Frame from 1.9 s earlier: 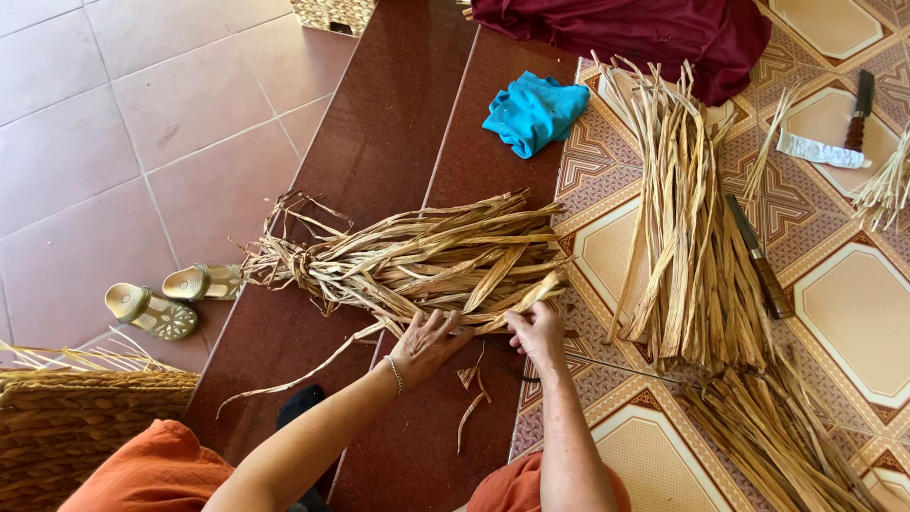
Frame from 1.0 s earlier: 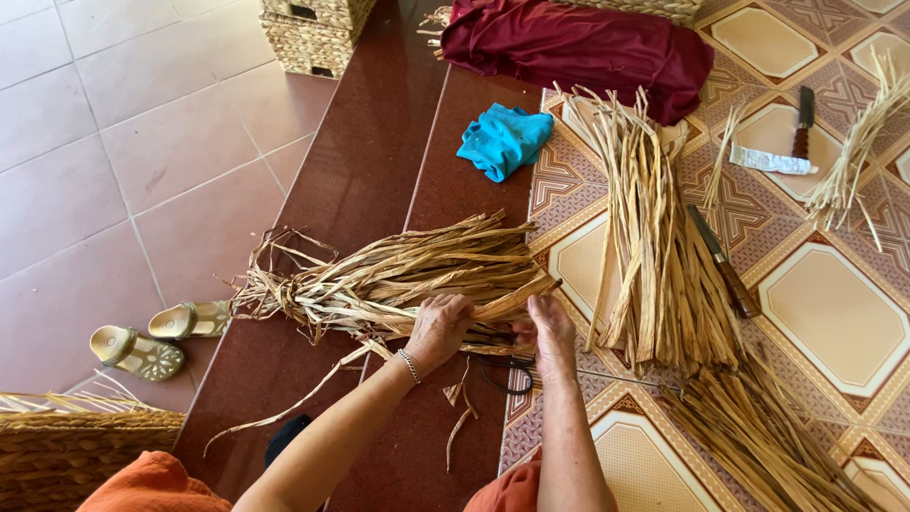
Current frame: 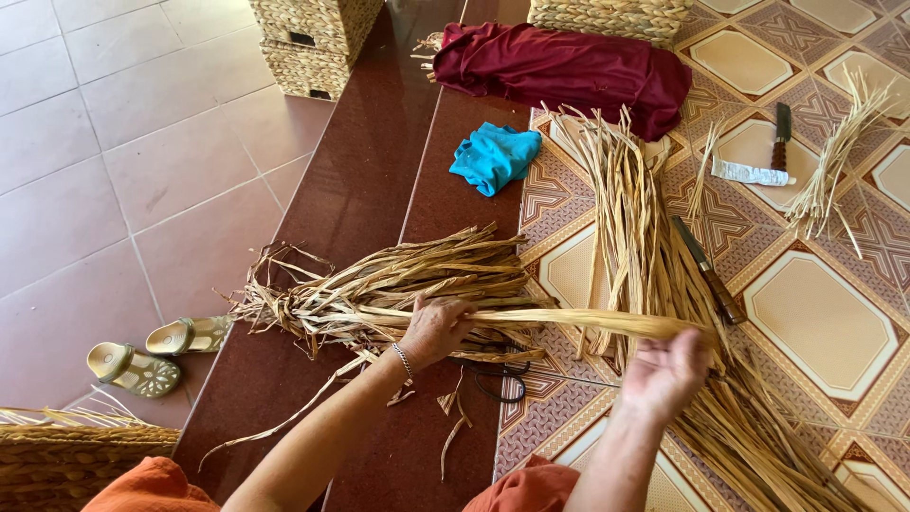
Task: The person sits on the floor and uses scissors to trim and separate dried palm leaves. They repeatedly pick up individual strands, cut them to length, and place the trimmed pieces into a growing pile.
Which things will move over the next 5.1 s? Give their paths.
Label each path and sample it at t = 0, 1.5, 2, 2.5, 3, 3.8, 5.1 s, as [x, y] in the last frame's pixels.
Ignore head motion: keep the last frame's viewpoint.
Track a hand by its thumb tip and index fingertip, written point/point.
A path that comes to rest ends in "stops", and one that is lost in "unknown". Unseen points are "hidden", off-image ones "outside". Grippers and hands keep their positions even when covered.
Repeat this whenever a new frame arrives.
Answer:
dark metal scissors: [498, 375] [498, 375] [498, 375] hidden hidden [478, 396] [422, 382]
wide dried palm leaf strand: [491, 317] [352, 406] [412, 381] [390, 404] [349, 407] [356, 409] [357, 390]
left hand: [471, 324]/[470, 312] [410, 369]/[404, 392] [400, 396]/[398, 411] [383, 394]/[389, 356] [376, 357]/[378, 347] [381, 354]/[386, 341] [399, 302]/[406, 299]
right hand: [696, 329]/[686, 334] [448, 315]/[432, 317] [547, 295]/[542, 293] [487, 311]/[476, 312] [488, 392]/[494, 384] [506, 392]/[504, 367] [408, 373]/[431, 310]

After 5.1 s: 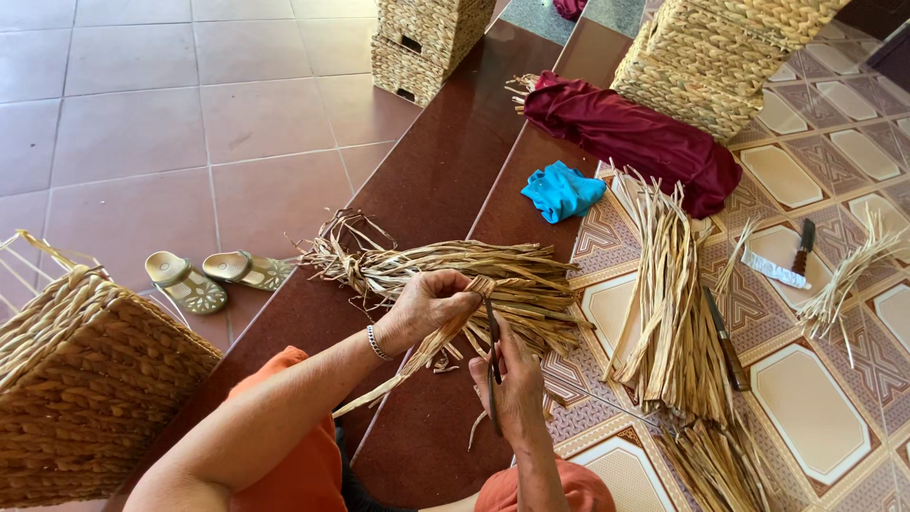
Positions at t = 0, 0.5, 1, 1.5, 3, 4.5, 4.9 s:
dark metal scissors: [493, 367] [490, 364] [494, 374] [534, 364] [495, 419] [556, 403] [513, 393]
wide dried palm leaf strand: [415, 363] [415, 369] [406, 382] [409, 394] [361, 431] [371, 428] [371, 428]
left hand: [474, 297]/[477, 297] [478, 298]/[484, 303] [483, 315]/[483, 322] [493, 349]/[494, 303] [346, 302]/[355, 298] [278, 325]/[245, 292] [432, 314]/[435, 296]
right hand: [471, 358]/[497, 312] [470, 360]/[501, 318] [482, 364]/[493, 326] [508, 345]/[525, 327] [485, 402]/[485, 383] [547, 375]/[545, 397] [487, 390]/[502, 388]

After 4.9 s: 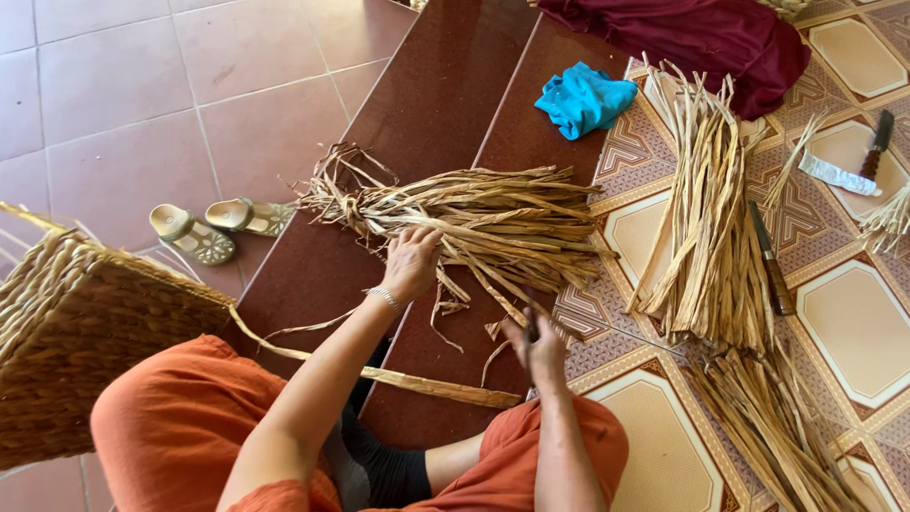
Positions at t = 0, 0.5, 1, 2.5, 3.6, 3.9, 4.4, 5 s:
dark metal scissors: [530, 326] [466, 355] hidden [490, 358] stops
dried palm leaf strand: hidden [484, 284] [468, 319] [471, 333] [479, 354] [485, 371] [486, 385] [487, 378]
left hand: [442, 247]/[443, 228] [462, 255]/[461, 250] [514, 332]/[521, 327] [494, 329]/[489, 323] [503, 347]/[499, 361] [492, 375]/[489, 389] [429, 422]/[426, 431] [364, 418]/[363, 423]
right hand: [505, 323]/[522, 319] [486, 374]/[475, 339] [476, 338]/[486, 326] [518, 313]/[523, 307] [557, 294]/[549, 294] [578, 309]/[572, 307] [624, 314]/[615, 315] [650, 330]/[640, 327]

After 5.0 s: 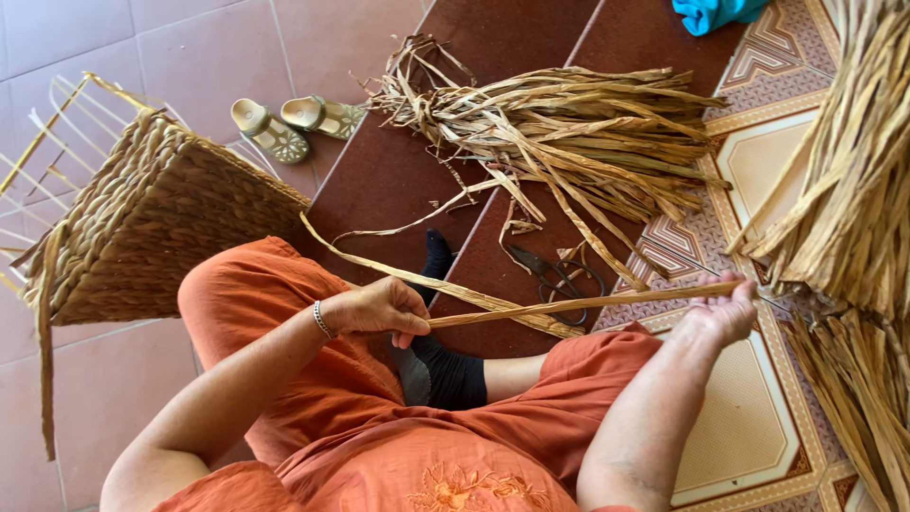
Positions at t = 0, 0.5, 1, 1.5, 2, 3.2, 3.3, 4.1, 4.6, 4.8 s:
dark metal scissors: [555, 280] [555, 280] [554, 283] [573, 307] [500, 276] [662, 260] [666, 261] [688, 272] [663, 264] [666, 263]
dried palm leaf strand: [555, 307] [514, 260] [463, 247] [467, 272] [460, 255] [469, 247] [478, 247] [475, 307] [465, 300] [465, 300]
narrow dried palm leaf strand: hidden hidden hidden hidden hidden hidden hidden [522, 204] [512, 191] [544, 217]
left hand: [426, 329]/[424, 333] [376, 272]/[395, 271] [384, 199]/[396, 197] [426, 205]/[434, 197] [450, 219]/[444, 207] [427, 221]/[423, 194] [470, 235]/[472, 218] [514, 320]/[511, 318] [515, 231]/[534, 203] [545, 270]/[585, 245]
right hand: [758, 280]/[745, 276] [692, 246]/[687, 241] [586, 283]/[576, 266] [564, 323]/[568, 285] [512, 295]/[502, 256] [643, 266]/[671, 252] [645, 263]/[679, 249] [662, 259]/[688, 254] [641, 262]/[676, 253] [645, 262]/[676, 254]

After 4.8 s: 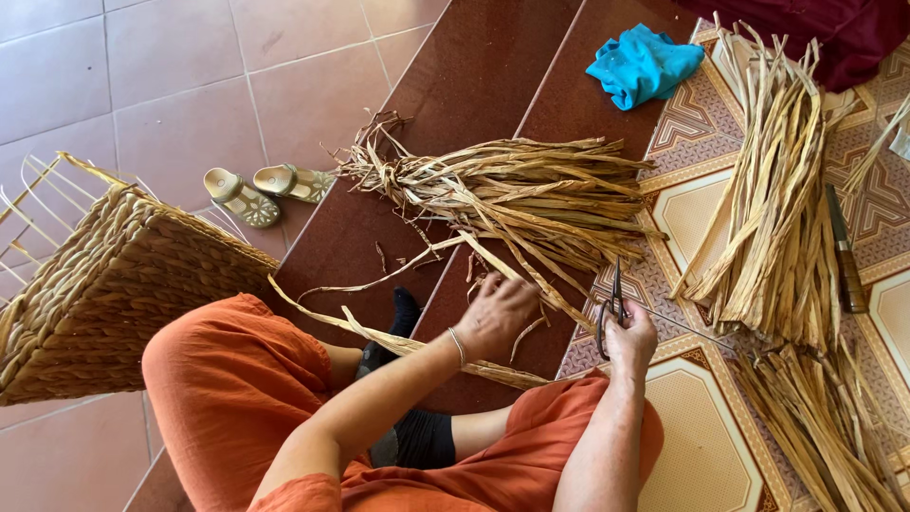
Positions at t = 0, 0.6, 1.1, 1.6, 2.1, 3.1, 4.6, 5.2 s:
dark metal scissors: [614, 309] [597, 308] [617, 313] [718, 364] [706, 355] [586, 299] [596, 305] [639, 316]
narrow dried palm leaf strand: [505, 270] [526, 300] [539, 313] [568, 338] [513, 316] [483, 329] [478, 329] [503, 318]
left hand: [509, 320]/[544, 295] [548, 304]/[545, 296] [571, 318]/[568, 311] [534, 342]/[523, 340] [420, 308]/[418, 307] [426, 276]/[435, 238] [431, 295]/[444, 254] [508, 325]/[507, 307]
right hand: [601, 308]/[628, 298] [574, 311]/[588, 290] [592, 310]/[608, 296] [707, 335]/[731, 344] [688, 327]/[712, 336] [567, 306]/[599, 293] [588, 286]/[584, 305] [616, 307]/[640, 310]

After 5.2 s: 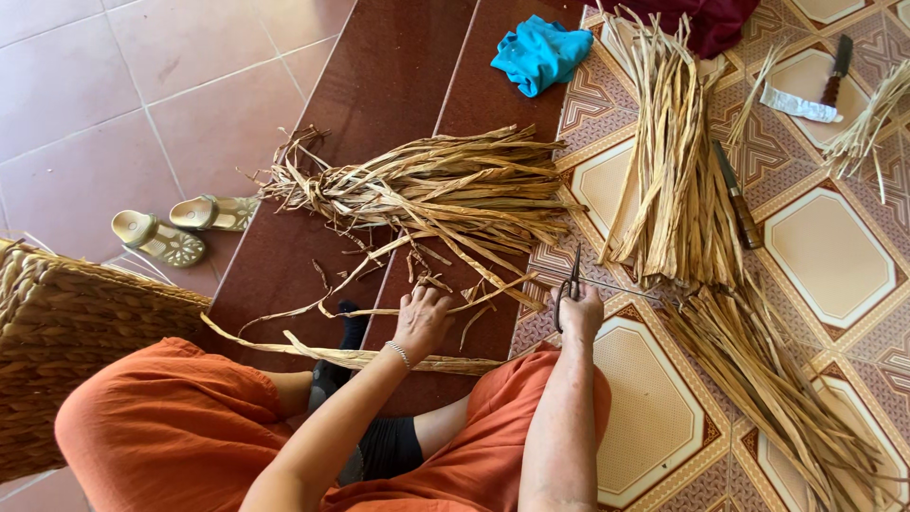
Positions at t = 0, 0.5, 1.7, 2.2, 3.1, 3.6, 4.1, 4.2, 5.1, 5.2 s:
dark metal scissors: [572, 286] [552, 283] [572, 291] [595, 304] [598, 303] [573, 293] [577, 293] [576, 293] [599, 298] [602, 299]
narrow dried palm leaf strand: [448, 311] [476, 312] [470, 329] [439, 325] [424, 346] [457, 330] stops
thin dried palm leaf strand: hidden hidden hidden hidden [494, 264] [494, 264] [496, 265] [501, 269] [528, 301] [526, 302]
left hand: [454, 317]/[451, 300] [456, 310]/[457, 310] [438, 336]/[437, 338] [370, 336]/[370, 334] [340, 340]/[343, 325] [453, 241]/[460, 216] [475, 232]/[474, 233] [479, 253]/[480, 254] [508, 314]/[506, 306] [500, 314]/[495, 311]
right hand: [550, 281]/[572, 280] [533, 272]/[540, 269] [547, 283]/[569, 274] [571, 294]/[594, 288] [579, 286]/[594, 289] [553, 282]/[570, 281] [566, 274]/[572, 277] [573, 273]/[575, 275] [590, 279]/[593, 274] [592, 272]/[601, 275]

